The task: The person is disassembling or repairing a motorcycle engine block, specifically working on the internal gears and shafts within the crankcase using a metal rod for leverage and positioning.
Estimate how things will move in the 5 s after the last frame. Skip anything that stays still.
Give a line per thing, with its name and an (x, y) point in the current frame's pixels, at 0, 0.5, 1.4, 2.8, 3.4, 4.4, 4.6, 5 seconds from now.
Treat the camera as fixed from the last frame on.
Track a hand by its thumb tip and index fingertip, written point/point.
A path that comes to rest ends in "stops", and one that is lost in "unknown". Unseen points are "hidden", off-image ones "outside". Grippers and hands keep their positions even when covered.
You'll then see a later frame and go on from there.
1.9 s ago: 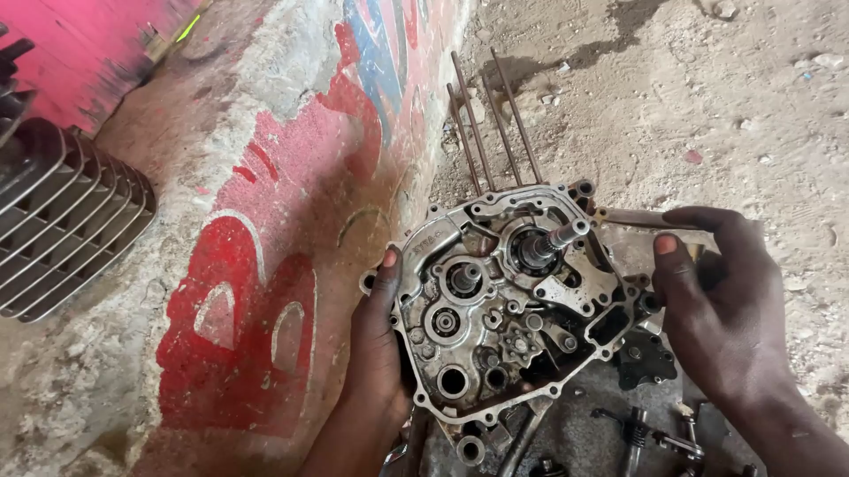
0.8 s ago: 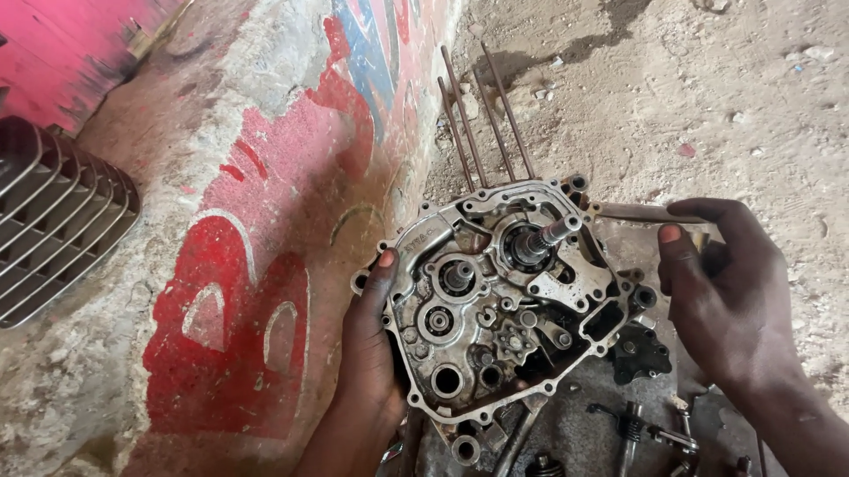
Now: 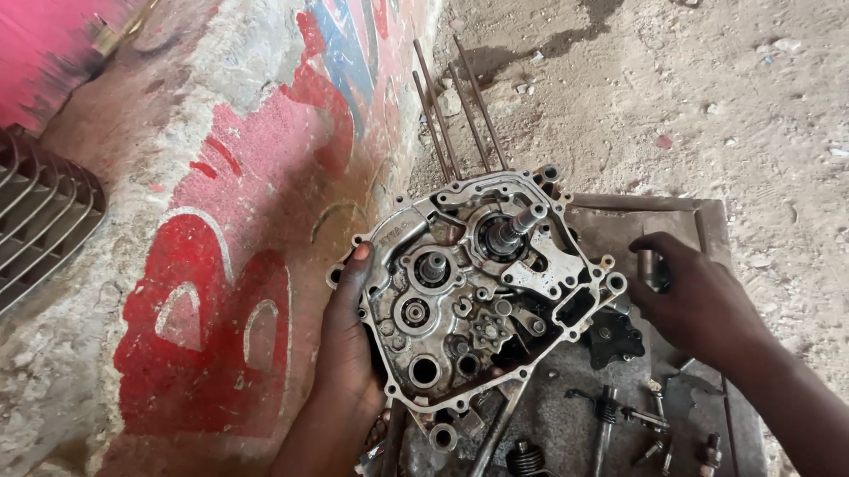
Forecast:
oil pump with gear: (614, 338) (614, 338) (612, 344) (559, 259) (544, 263) stops
right hand: (621, 280)/(633, 249) (614, 296)/(617, 250) (599, 378)/(583, 325) (567, 250)/(569, 210) (559, 262)/(565, 219) (533, 298)/(557, 224) (532, 295)/(553, 226) (542, 288)/(558, 224)

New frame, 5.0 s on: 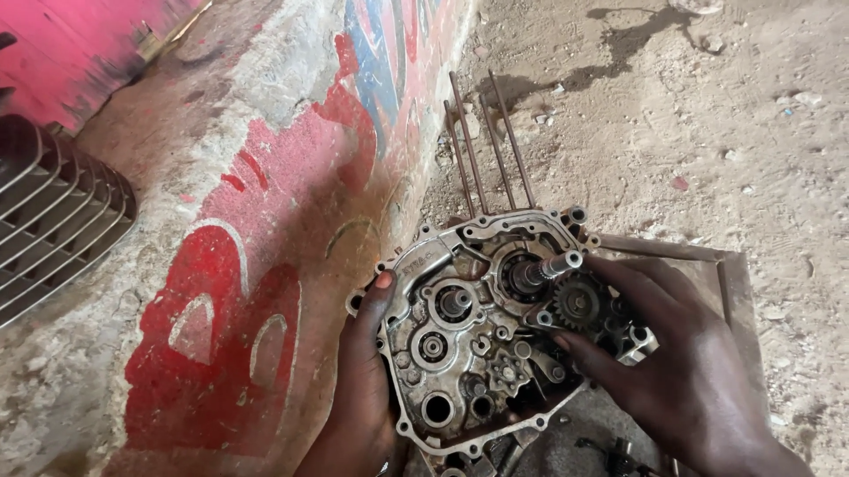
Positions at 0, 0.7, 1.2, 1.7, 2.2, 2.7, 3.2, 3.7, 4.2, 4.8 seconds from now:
oil pump with gear: (576, 305) (575, 309) (573, 306) (578, 306) (577, 298) (578, 303) (582, 307) (571, 304) (575, 308) (550, 279)
right hand: (565, 331)/(587, 267) (571, 342)/(581, 287) (557, 342)/(560, 294) (552, 346)/(546, 310) (548, 339)/(537, 320) (577, 322)/(570, 283) (584, 282)/(580, 237) (595, 296)/(583, 267) (603, 325)/(595, 273) (605, 294)/(585, 265)

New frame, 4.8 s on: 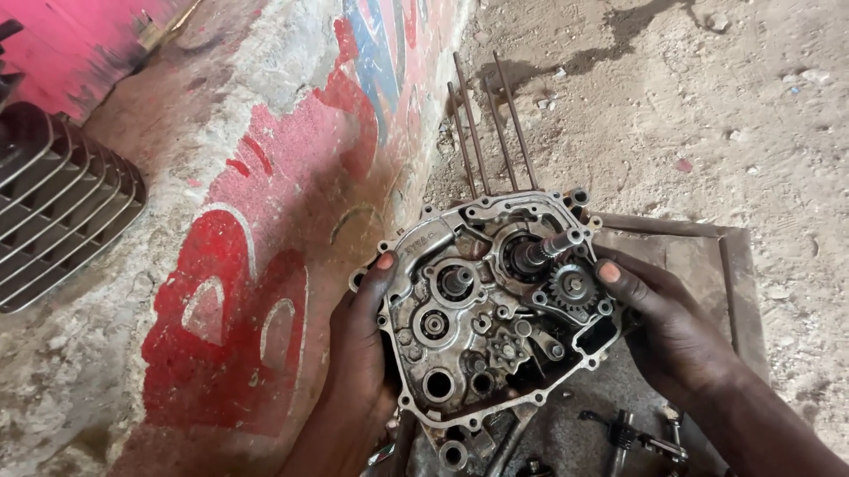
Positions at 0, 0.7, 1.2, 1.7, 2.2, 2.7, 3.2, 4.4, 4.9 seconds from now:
engine crankcase with long studs: (492, 311) (494, 294) (482, 290) stops
long steel bolt: hidden hidden hidden hidden hidden (598, 264) (580, 275) stops
left hand: (390, 259)/(408, 256) (391, 245)/(379, 233) (381, 245)/(381, 238) (378, 244)/(386, 234) (374, 245)/(387, 240) (376, 247)/(380, 248) (376, 245)/(385, 249) (376, 244)/(382, 245) (375, 245)/(382, 243)
right hand: (605, 271)/(585, 245) (597, 249)/(563, 235) (620, 286)/(625, 299) (666, 421)/(678, 421) (683, 405)/(692, 397) (612, 268)/(613, 255) (599, 281)/(599, 280) (590, 274)/(611, 292) (581, 282)/(607, 305)

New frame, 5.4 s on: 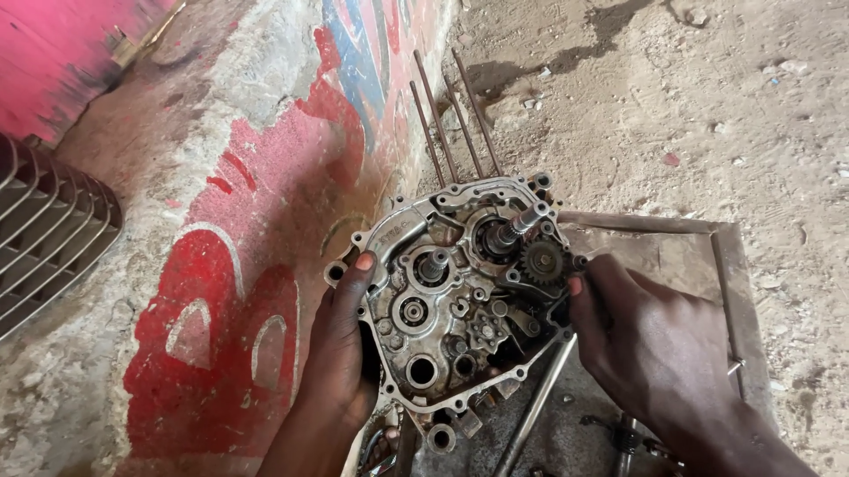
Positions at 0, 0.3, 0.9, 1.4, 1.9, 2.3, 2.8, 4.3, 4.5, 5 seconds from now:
right hand: (566, 286)/(597, 316) (568, 287)/(599, 317) (568, 281)/(597, 309) (566, 283)/(591, 309) (571, 283)/(594, 306) (580, 281)/(603, 306) (584, 282)/(609, 309) (579, 299)/(607, 328) (570, 305)/(599, 333) (580, 312)/(611, 341)

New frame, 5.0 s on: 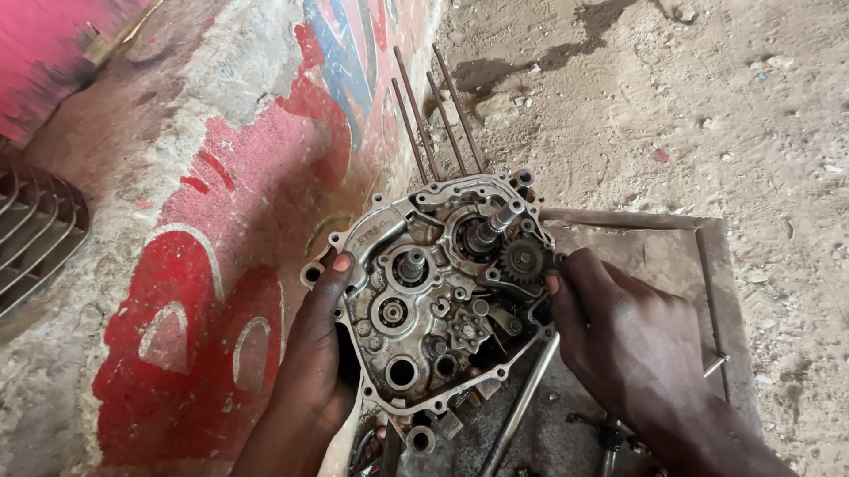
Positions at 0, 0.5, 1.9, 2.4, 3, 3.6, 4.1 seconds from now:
long steel bolt: (557, 269) (670, 310) (657, 354) (657, 354) (657, 354) hidden hidden
short steel bolt: hidden hidden hidden hidden (610, 276) (533, 218) (528, 220)
right hand: (565, 309)/(596, 338) (637, 314)/(664, 330) outside/(642, 457) (663, 465)/(644, 456) (606, 296)/(604, 279) (544, 218)/(527, 196) (540, 232)/(527, 215)

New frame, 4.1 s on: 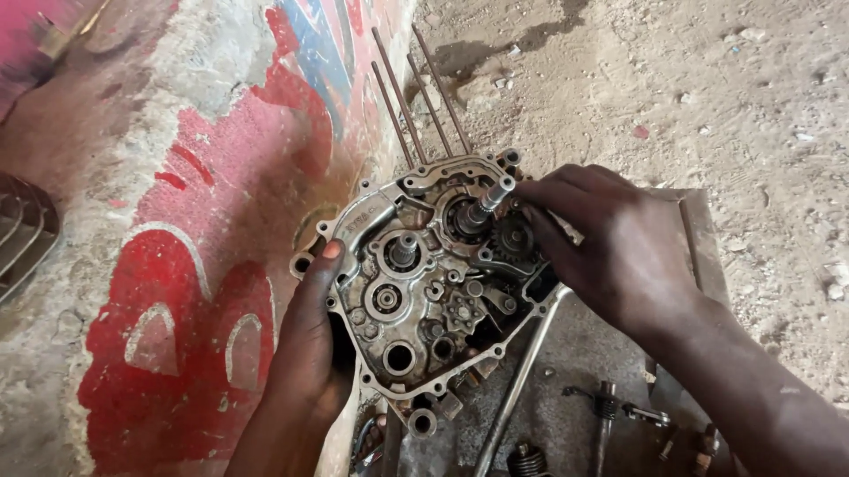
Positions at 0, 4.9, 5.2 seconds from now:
right hand: (529, 211)/(514, 195) (572, 252)/(554, 213) (652, 382)/(631, 370)

